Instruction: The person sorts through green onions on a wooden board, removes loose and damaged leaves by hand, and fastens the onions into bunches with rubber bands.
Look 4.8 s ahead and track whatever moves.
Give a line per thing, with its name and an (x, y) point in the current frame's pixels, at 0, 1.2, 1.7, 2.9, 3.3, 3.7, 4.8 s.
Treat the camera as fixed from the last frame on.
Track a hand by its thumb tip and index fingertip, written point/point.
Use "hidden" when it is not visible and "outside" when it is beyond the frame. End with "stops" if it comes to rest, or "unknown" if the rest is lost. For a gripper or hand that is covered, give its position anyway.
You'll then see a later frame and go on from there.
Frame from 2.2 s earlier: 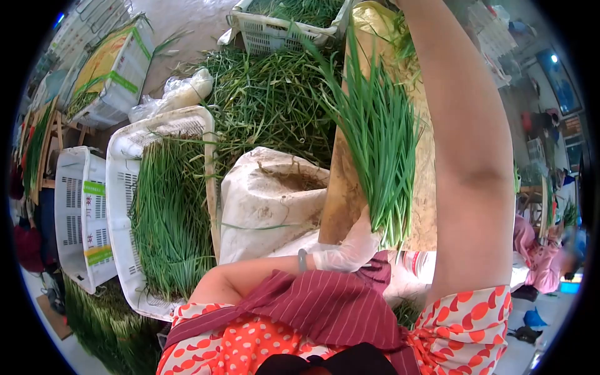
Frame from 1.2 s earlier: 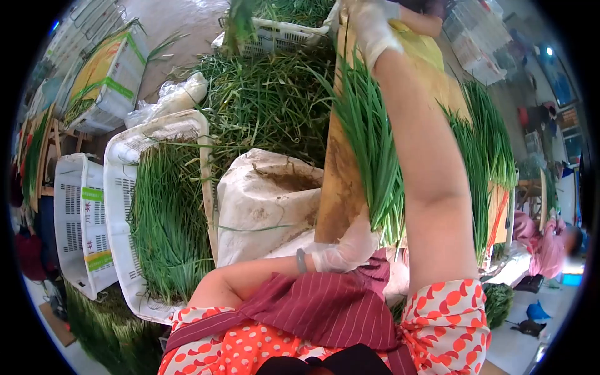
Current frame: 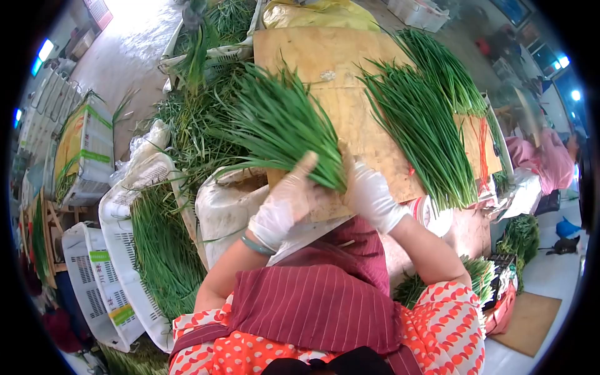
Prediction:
small bunch of green onions: (286, 127) (231, 31) (212, 81) (314, 122) (321, 111) (356, 138) (367, 132)
left hand: (306, 151)/(325, 154) (294, 75)/(280, 59) (274, 103)/(265, 73) (213, 85)/(236, 72) (136, 130)/(146, 112) (355, 139)/(369, 145) (439, 176)/(445, 157)
right hand: (339, 192)/(345, 144) (280, 129)/(303, 73) (313, 150)/(329, 103) (374, 149)/(373, 123) (379, 132)/(375, 119) (397, 171)/(398, 147) (444, 121)/(440, 113)

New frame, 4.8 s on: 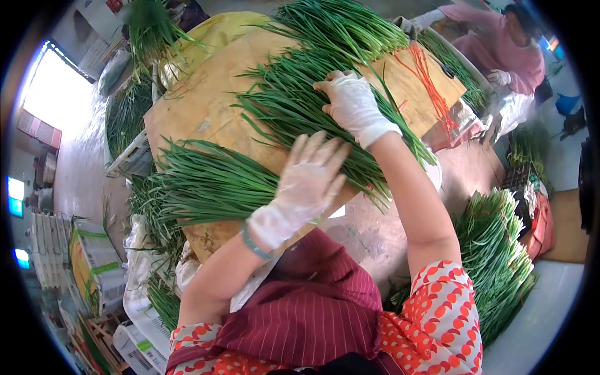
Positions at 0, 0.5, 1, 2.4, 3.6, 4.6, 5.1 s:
small bunch of green onions: (225, 186) (225, 186) (225, 186) (225, 186) (225, 186) (122, 151) (136, 110)
left hand: (344, 178)/(343, 147) (359, 178)/(359, 144) (358, 180)/(355, 152) (356, 177)/(352, 130) (312, 183)/(298, 138) (186, 206)/(166, 174) (211, 159)/(201, 131)
right hand: (328, 97)/(320, 90) (324, 98)/(311, 92) (317, 113)/(320, 105) (371, 150)/(377, 152) (237, 84)/(229, 68) (193, 219)/(193, 153) (223, 174)/(229, 121)

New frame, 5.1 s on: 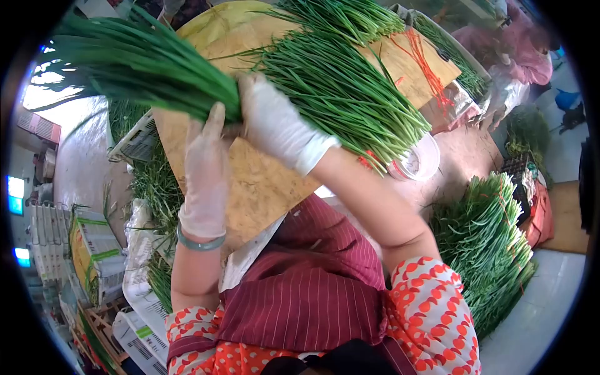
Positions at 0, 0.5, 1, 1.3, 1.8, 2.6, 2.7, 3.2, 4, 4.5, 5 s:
small bunch of green onions: (155, 67) (320, 70) (321, 74) hidden hidden hidden hidden hidden hidden hidden hidden
large bunch of green onions: (337, 96) (337, 96) (337, 96) (337, 96) (337, 96) (337, 96) (337, 96) (337, 96) (337, 96) (337, 96) (319, 104)
red tie band: (324, 143) (324, 143) (324, 143) (324, 143) (315, 130) (335, 108) (336, 107) (329, 103) (327, 106) (323, 112) (268, 117)
left hand: (222, 106)/(214, 86) (352, 84)/(358, 84) (341, 97)/(346, 105) (347, 94)/(353, 97) (347, 89)/(353, 99) (331, 115)/(328, 107) (338, 115)/(334, 108) (334, 107)/(333, 105) (333, 109)/(335, 107) (334, 113)/(335, 110) (272, 124)/(277, 121)
right hand: (231, 126)/(239, 79) (361, 112)/(368, 83) (365, 128)/(371, 74) (365, 122)/(369, 70) (321, 143)/(324, 135) (341, 101)/(334, 98) (340, 98)/(332, 94) (346, 81)/(339, 71) (401, 80)/(398, 78) (392, 83)/(389, 84) (361, 92)/(359, 96)

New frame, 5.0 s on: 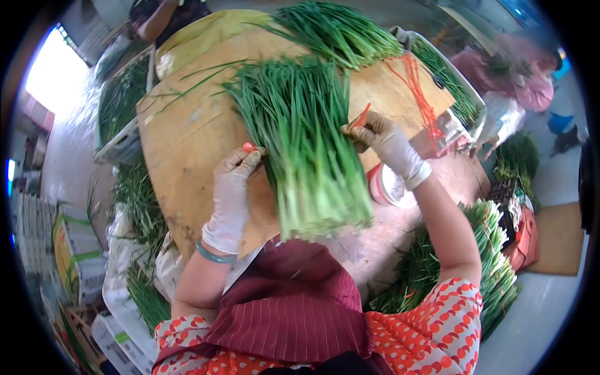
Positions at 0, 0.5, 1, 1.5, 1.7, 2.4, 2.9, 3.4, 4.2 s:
large bunch of green onions: (302, 145) (219, 174) (211, 175) (197, 171) (198, 168) (198, 168) (193, 172) (188, 177) (198, 179)
red tie band: (249, 148) (176, 201) (173, 214) (164, 193) (165, 195) (164, 198) (164, 198) (169, 206) (198, 193)
left hand: (254, 155)/(259, 151) (181, 203)/(182, 200) (171, 199)/(174, 199) (167, 198)/(167, 201) (166, 199)/(168, 202) (163, 199)/(164, 203) (163, 205)/(163, 202) (161, 203)/(163, 203) (166, 205)/(158, 187)
right hand: (349, 128)/(347, 131) (206, 232)/(185, 224) (185, 225)/(182, 223) (170, 200)/(168, 200) (172, 199)/(170, 197) (171, 197)/(166, 192) (172, 202)/(169, 202) (169, 208)/(169, 198) (208, 183)/(208, 187)

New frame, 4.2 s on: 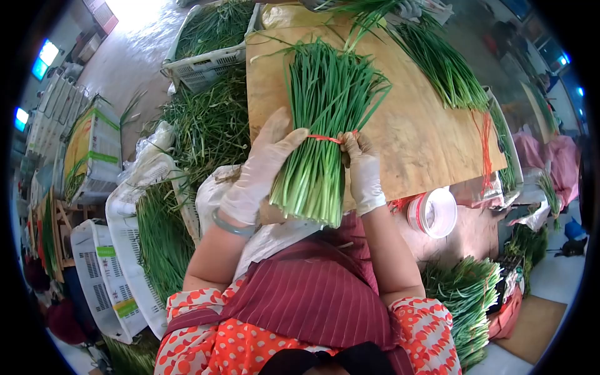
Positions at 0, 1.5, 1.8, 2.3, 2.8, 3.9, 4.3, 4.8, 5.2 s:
large bunch of green onions: (322, 127) (263, 155) (260, 142) (250, 153) (241, 154) (302, 25) (326, 32) (250, 84) (273, 145)
red tie band: (324, 139) (299, 157) (294, 145) (308, 153) (304, 158) (294, 119) (304, 130) (291, 132) (284, 133)
left hand: (305, 132)/(290, 112) (304, 145)/(297, 129) (294, 157)/(287, 106) (307, 170)/(297, 117) (289, 167)/(300, 164) (310, 100)/(300, 66) (306, 95)/(290, 73) (164, 98)/(174, 88) (176, 134)/(164, 116)
right hand: (343, 135)/(338, 138) (303, 116)/(303, 117) (303, 165)/(307, 163) (308, 115)/(312, 107) (291, 165)/(276, 117) (298, 72)/(313, 40) (311, 82)/(332, 53) (283, 88)/(292, 66) (250, 143)/(250, 132)

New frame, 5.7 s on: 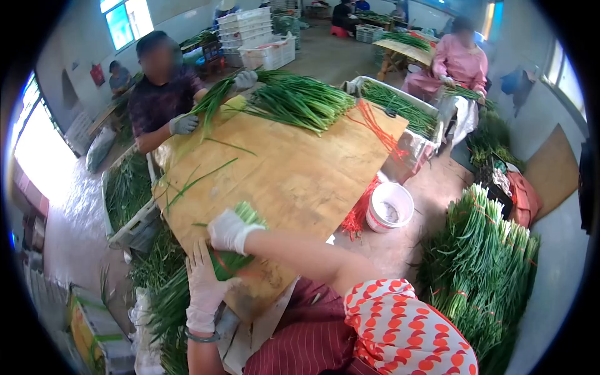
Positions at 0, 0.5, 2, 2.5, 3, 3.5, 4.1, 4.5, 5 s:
large bunch of green onions: (206, 267) (201, 268) (195, 267) (186, 250) (199, 253) (199, 252) (196, 249) (200, 255) (198, 260)
red tie band: (219, 261) (218, 258) (214, 247) (193, 239) (222, 240) (220, 239) (219, 237) (225, 243) (221, 240)
left hand: (237, 281)/(201, 241) (223, 279)/(207, 246) (221, 265)/(206, 236) (207, 252)/(175, 229) (227, 250)/(197, 218) (227, 252)/(196, 216) (226, 252)/(197, 216) (223, 250)/(198, 220) (218, 247)/(193, 220)
right hand: (213, 240)/(218, 237) (246, 260)/(214, 241) (231, 275)/(232, 274) (213, 251)/(214, 248) (234, 220)/(230, 216) (228, 200)/(226, 196) (233, 187)/(230, 189) (208, 195)/(213, 195) (162, 185)/(153, 166)

